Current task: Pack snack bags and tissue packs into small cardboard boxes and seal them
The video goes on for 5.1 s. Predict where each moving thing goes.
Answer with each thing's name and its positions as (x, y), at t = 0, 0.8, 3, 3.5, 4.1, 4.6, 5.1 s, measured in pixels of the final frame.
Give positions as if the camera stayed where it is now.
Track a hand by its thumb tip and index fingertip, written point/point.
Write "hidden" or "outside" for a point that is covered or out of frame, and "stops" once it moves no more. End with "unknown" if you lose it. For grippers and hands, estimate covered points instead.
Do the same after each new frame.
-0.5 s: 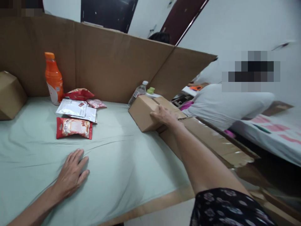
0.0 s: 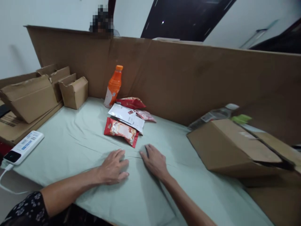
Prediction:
small cardboard box with taped flaps: (74, 92) (76, 92) (129, 184) (118, 161) (126, 164) (124, 169) (134, 172)
red snack bag: (131, 102) (131, 102) (160, 95) (191, 188) (199, 197) (131, 166) (125, 185)
left hand: (127, 174)/(126, 163) (76, 88)/(75, 88) (99, 138)/(102, 138) (95, 122)/(96, 122) (98, 164)/(109, 169) (94, 176)/(99, 182) (96, 185)/(103, 192)
right hand: (146, 151)/(146, 147) (143, 153)/(142, 146) (163, 96)/(156, 99) (192, 173)/(185, 172) (213, 192)/(199, 189) (156, 163)/(144, 166) (132, 177)/(122, 180)

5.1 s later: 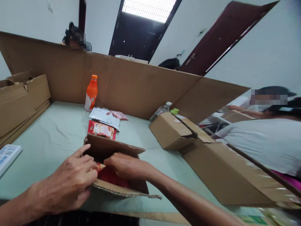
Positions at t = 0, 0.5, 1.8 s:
white meal pouch with brown pattern: (103, 116) (105, 116) (121, 150)
right hand: (115, 168)/(108, 173) (117, 122)/(112, 118) (146, 154)/(133, 154)

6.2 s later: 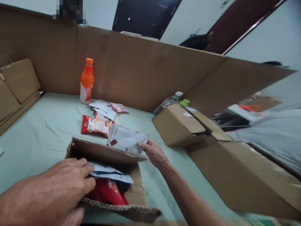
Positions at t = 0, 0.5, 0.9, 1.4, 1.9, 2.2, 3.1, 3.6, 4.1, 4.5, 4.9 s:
small cardboard box with taped flaps: (111, 179) (109, 181) (108, 180) (108, 178) (108, 187) (102, 186) (103, 187) (100, 180) (122, 189) (226, 192) (216, 166)
white meal pouch with brown pattern: (127, 139) (195, 114) (102, 171) (100, 170) (103, 175) (98, 173) hidden hidden hidden hidden hidden
right hand: (138, 142)/(134, 140) (196, 143)/(197, 143) (141, 172)/(120, 172) (122, 172)/(107, 173) (111, 177)/(101, 176) (143, 169)/(132, 163) (129, 216)/(117, 169) (121, 225)/(105, 166) (140, 212)/(120, 175) (249, 208)/(243, 182) (236, 171)/(236, 160)

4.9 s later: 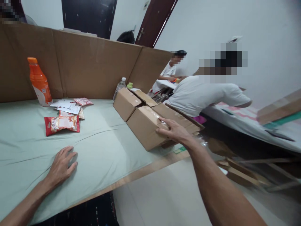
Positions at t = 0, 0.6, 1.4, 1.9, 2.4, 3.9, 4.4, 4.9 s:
small cardboard box with torn flaps: outside outside outside (53, 157) (28, 153) (35, 153) stops
red snack bag with almond picture: (62, 124) (62, 124) (62, 124) (62, 124) (57, 124) (97, 173) (96, 180) (100, 178)
left hand: (73, 161)/(77, 155) (27, 167)/(27, 152) outside (1, 187)/(16, 184) (12, 178)/(23, 177) (96, 179)/(92, 165) (100, 180)/(105, 174) (98, 178)/(99, 169)
right hand: (157, 127)/(157, 120) (77, 159)/(75, 153) (77, 157)/(74, 150) (81, 143)/(76, 140) (75, 127)/(73, 128) (102, 193)/(103, 179) (116, 195)/(113, 186) (106, 188)/(108, 176)

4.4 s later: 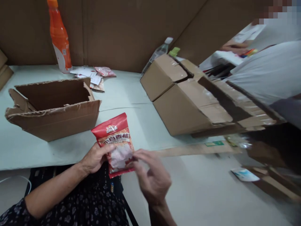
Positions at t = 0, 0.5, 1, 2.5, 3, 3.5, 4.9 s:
small cardboard box with torn flaps: (56, 109) (56, 109) (56, 109) hidden hidden hidden (79, 121)
red snack bag with almond picture: (116, 145) (118, 144) (119, 149) (132, 147) (134, 144) hidden (83, 130)
left hand: (118, 146)/(121, 143) (116, 145)/(115, 138) (113, 146)/(111, 141) unknown
right hand: (131, 162)/(130, 154) (121, 154)/(123, 145) (119, 152)/(117, 145) (130, 151)/(129, 142) (133, 148)/(132, 139) (194, 99)/(210, 100) (108, 79)/(105, 76)

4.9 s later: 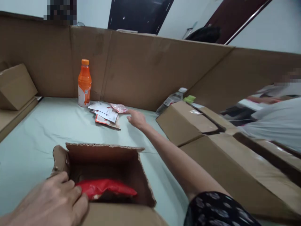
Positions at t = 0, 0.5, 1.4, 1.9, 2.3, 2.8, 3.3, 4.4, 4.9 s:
small cardboard box with torn flaps: (106, 182) (106, 184) (105, 187) (104, 184) (105, 185) (107, 186) (107, 185) (98, 184) (103, 177)
small pink snack packet: (119, 109) (130, 112) (92, 170) (103, 171) stops
white Super Meal pouch: (104, 111) (104, 111) (104, 111) (104, 111) (100, 109) (170, 73) (97, 159) (104, 166) (104, 166)
right hand: (128, 116)/(124, 112) (130, 115)/(131, 114) (101, 170)/(101, 170) (114, 111)/(110, 110) (101, 113)/(104, 110) (159, 115)/(156, 113) (121, 167)/(118, 167) (135, 170)/(124, 166) (130, 164)/(119, 157)

